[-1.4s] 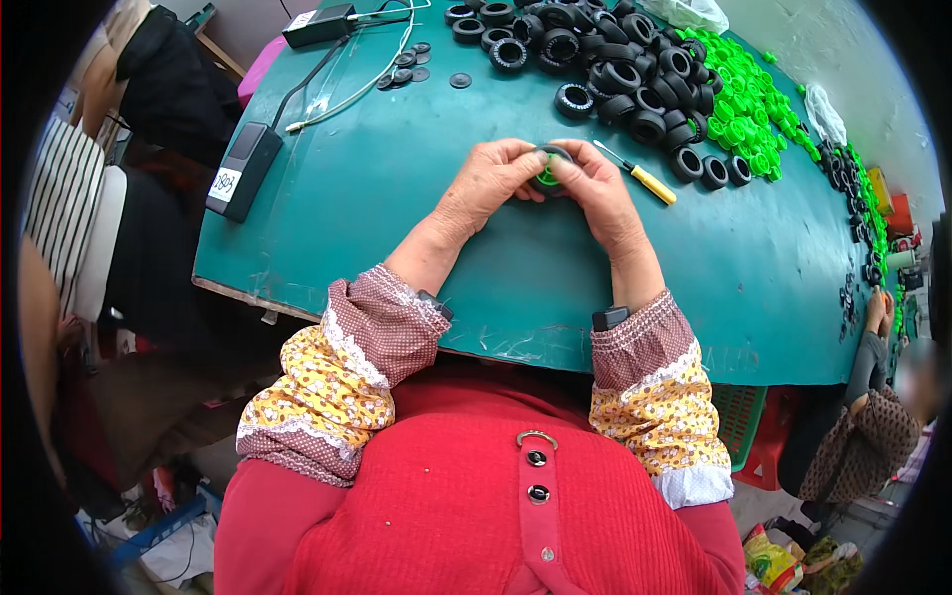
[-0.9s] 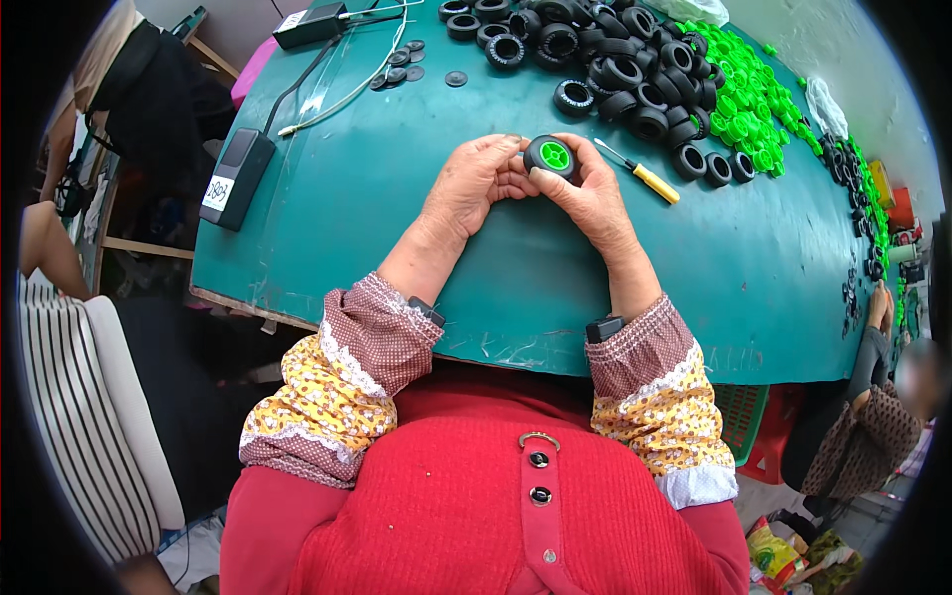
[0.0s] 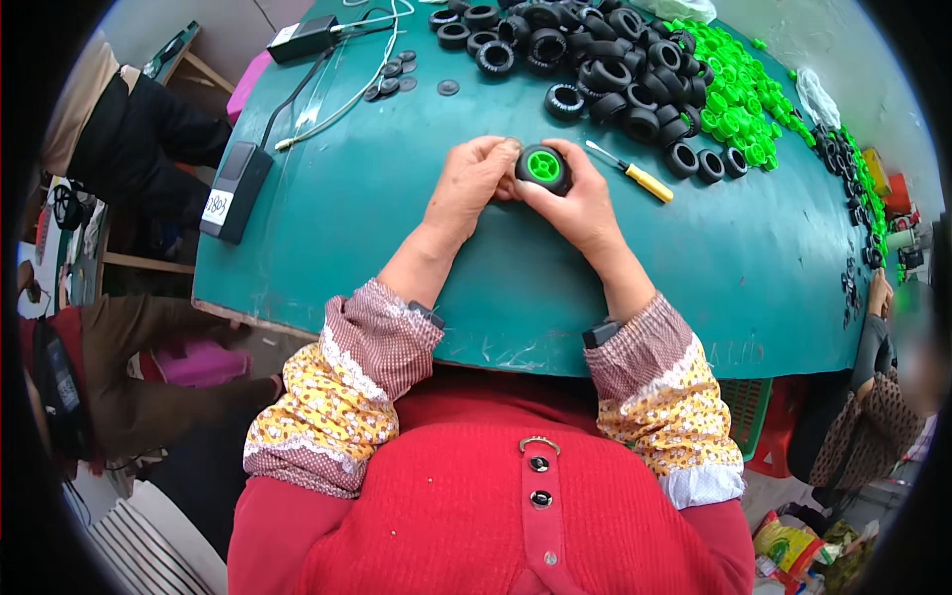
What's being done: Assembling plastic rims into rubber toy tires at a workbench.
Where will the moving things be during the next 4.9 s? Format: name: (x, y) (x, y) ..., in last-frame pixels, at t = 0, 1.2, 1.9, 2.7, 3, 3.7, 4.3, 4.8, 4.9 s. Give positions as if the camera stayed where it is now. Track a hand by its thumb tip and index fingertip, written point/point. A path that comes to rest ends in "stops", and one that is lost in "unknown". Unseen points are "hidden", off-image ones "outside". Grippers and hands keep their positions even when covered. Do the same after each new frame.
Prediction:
black rubber tire with white lettering: (564, 103) (564, 103) (564, 103) (564, 103) (564, 103) (537, 109) (501, 172) (508, 169) (510, 166)
left hand: (511, 146)/(522, 151) (520, 158)/(526, 162) (531, 166)/(537, 172) (525, 141)/(520, 138) (561, 124)/(553, 91) (551, 115)/(534, 89) (500, 192)/(506, 145) (510, 189)/(511, 147) (511, 187)/(510, 142)
right hand: (519, 186)/(542, 145) (691, 171)/(694, 154) (609, 33)/(632, 21) (663, 119)/(703, 99) (622, 186)/(678, 135) (595, 173)/(631, 126) (750, 170)/(767, 178) (752, 151)/(762, 160) (766, 157)/(772, 161)

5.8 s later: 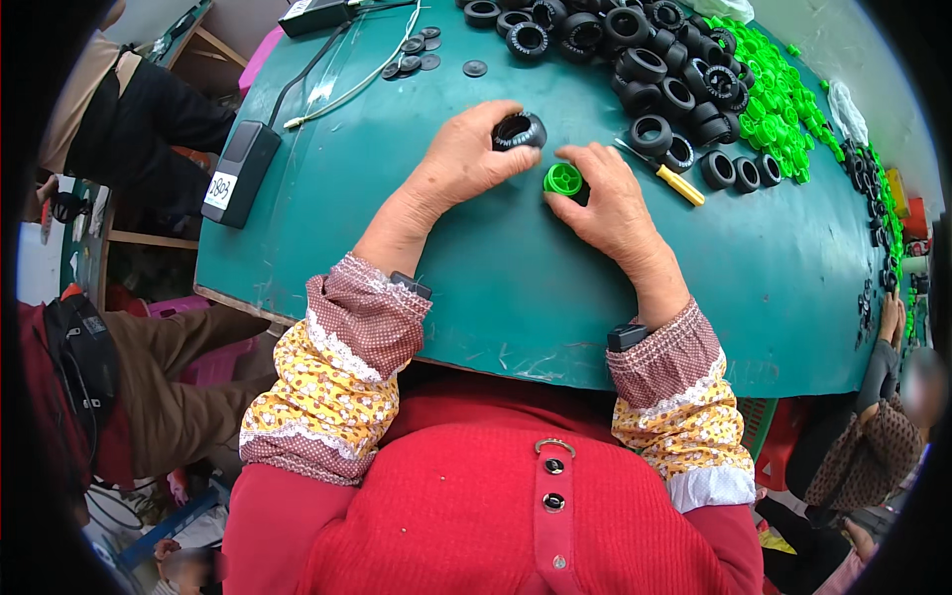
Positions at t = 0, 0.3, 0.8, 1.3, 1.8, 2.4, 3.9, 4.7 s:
black rubber tire with white lettering: (518, 134) (531, 133) (551, 142) (555, 149) (594, 192) (605, 200) (576, 135) (562, 150)
green plastic rim: (562, 180) (580, 157) (599, 141) (573, 151) (609, 205) (616, 209) (578, 134) (564, 150)
left hand: (533, 152)/(520, 110) (506, 109)/(538, 121) (530, 122)/(554, 130) (569, 146)/(576, 145) (620, 232)/(611, 169) (621, 234)/(612, 167) (564, 138)/(551, 107) (566, 155)/(565, 137)
right hand: (555, 199)/(564, 148) (602, 143)/(572, 143) (602, 144)/(604, 125) (570, 173)/(583, 128) (654, 128)/(592, 138) (668, 127)/(603, 143) (596, 135)/(581, 115) (583, 140)/(567, 135)

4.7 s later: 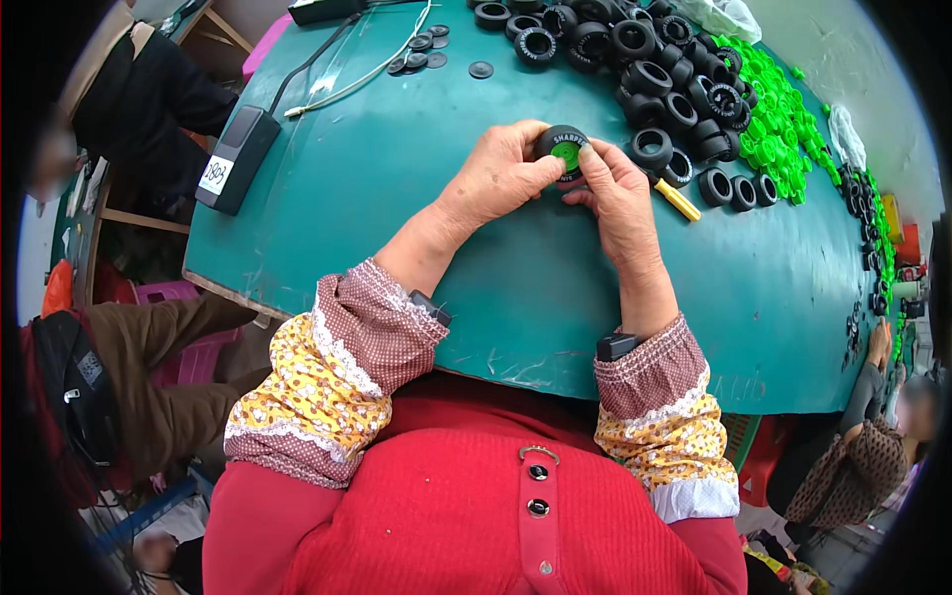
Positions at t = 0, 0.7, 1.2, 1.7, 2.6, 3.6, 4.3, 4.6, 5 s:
left hand: (566, 162)/(565, 144) (561, 153)/(562, 139) (577, 169)/(570, 151) (579, 173)/(576, 174) (587, 184)/(592, 172) (592, 189)/(591, 186) (593, 193)/(589, 196) (574, 149)/(568, 160) (585, 154)/(576, 159)
right hand: (584, 148)/(568, 142) (569, 158)/(561, 145) (593, 141)/(574, 137) (587, 140)/(557, 138) (597, 140)/(565, 143) (594, 141)/(562, 144) (595, 144)/(570, 154) (597, 142)/(575, 143) (602, 136)/(570, 142)

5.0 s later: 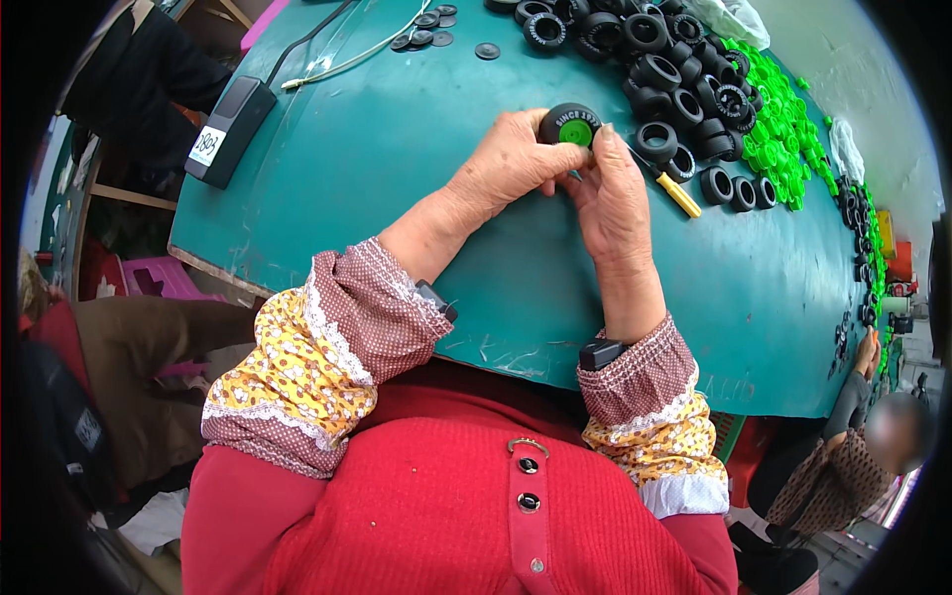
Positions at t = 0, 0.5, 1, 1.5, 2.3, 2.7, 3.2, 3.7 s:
black rubber tire with white lettering: (571, 131) (573, 152) (577, 147) (571, 140) (573, 151) (574, 156) (572, 134) (568, 146)
green plastic rim: (574, 134) (577, 157) (580, 148) (575, 145) (577, 157) (580, 163) (578, 138) (572, 151)
left hand: (594, 142)/(583, 146) (592, 174)/(583, 192) (584, 166)/(572, 177) (590, 150)/(579, 155) (598, 178)/(591, 178) (591, 184)/(585, 189) (586, 145)/(580, 153) (587, 170)/(582, 178)
right hand: (611, 126)/(578, 129) (611, 126)/(575, 148) (600, 129)/(581, 127) (607, 126)/(576, 124) (602, 131)/(569, 133) (602, 133)/(571, 144) (617, 125)/(585, 128) (606, 128)/(569, 123)

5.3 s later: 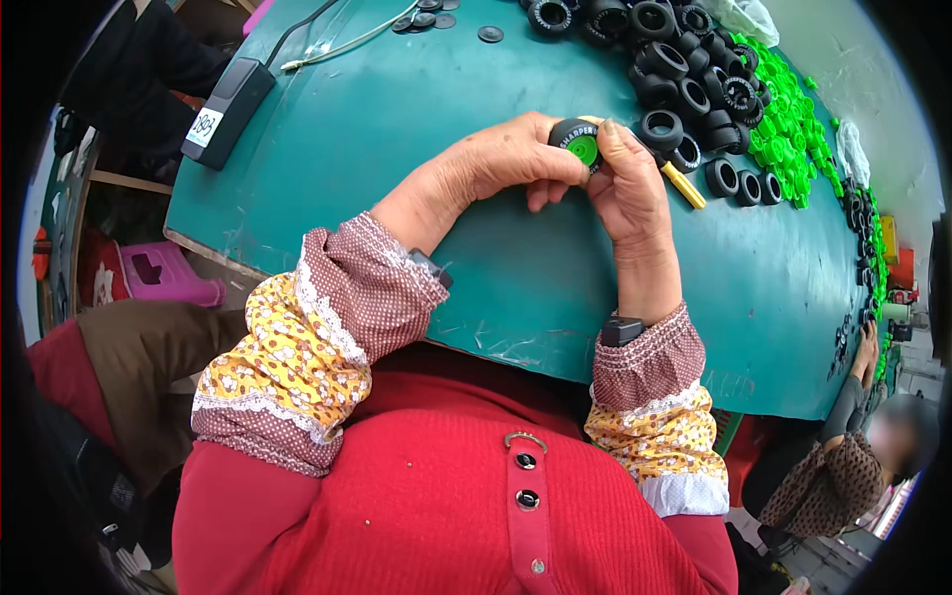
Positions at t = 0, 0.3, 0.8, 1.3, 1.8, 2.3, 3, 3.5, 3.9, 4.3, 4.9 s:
black rubber tire with white lettering: (576, 144) (575, 124) (563, 108) (565, 117) (572, 133) (581, 144) (571, 128) (572, 127) (562, 124) (561, 135) (566, 116)
green plastic rim: (582, 150) (580, 127) (565, 108) (569, 123) (576, 141) (588, 155) (576, 128) (578, 131) (567, 128) (562, 135) (569, 117)
left hand: (589, 170)/(580, 178) (600, 134)/(577, 156) (573, 107)/(567, 107) (590, 135)/(581, 137) (602, 162)/(590, 171) (602, 179)/(596, 177) (593, 143)/(591, 163) (593, 150)/(587, 166) (583, 144)/(575, 150) (572, 143)/(555, 145) (582, 125)/(572, 129)
right hand: (612, 116)/(576, 124) (612, 115)/(579, 118) (605, 113)/(581, 108) (598, 112)/(575, 108) (596, 113)/(569, 115) (605, 121)/(575, 127) (609, 113)/(577, 122) (610, 116)/(579, 123) (602, 115)/(573, 122) (591, 117)/(572, 122) (598, 113)/(580, 117)

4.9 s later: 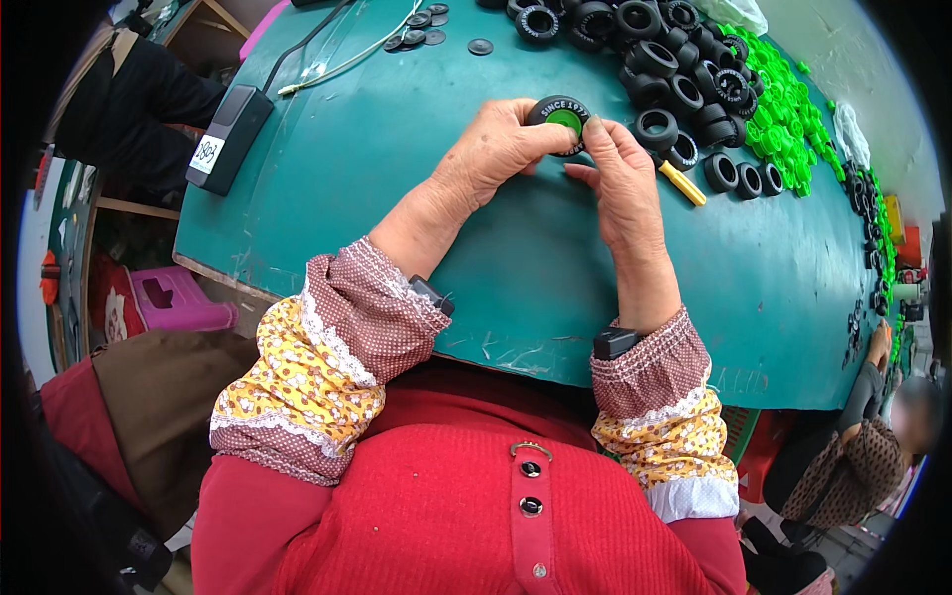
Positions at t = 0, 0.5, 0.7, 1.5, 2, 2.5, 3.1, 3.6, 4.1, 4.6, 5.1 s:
black rubber tire with white lettering: (559, 123) (566, 135) (572, 138) (561, 122) (561, 133) (571, 137) (558, 120) (559, 114) (565, 134) (569, 145) (564, 124)
green plastic rim: (562, 123) (570, 138) (577, 142) (563, 124) (567, 136) (579, 143) (562, 119) (563, 117) (571, 139) (575, 152) (567, 127)
left hand: (576, 131)/(567, 136) (586, 151)/(582, 156) (589, 156)/(587, 161) (583, 138)/(578, 132) (579, 144)/(576, 152) (595, 160)/(593, 168) (576, 126)/(566, 133) (580, 133)/(578, 129) (594, 156)/(589, 170) (588, 172)/(580, 183) (589, 133)/(582, 138)
right hand: (590, 117)/(574, 123) (598, 119)/(564, 126) (599, 124)/(567, 128) (608, 124)/(576, 113) (591, 120)/(561, 117) (609, 116)/(569, 123) stops

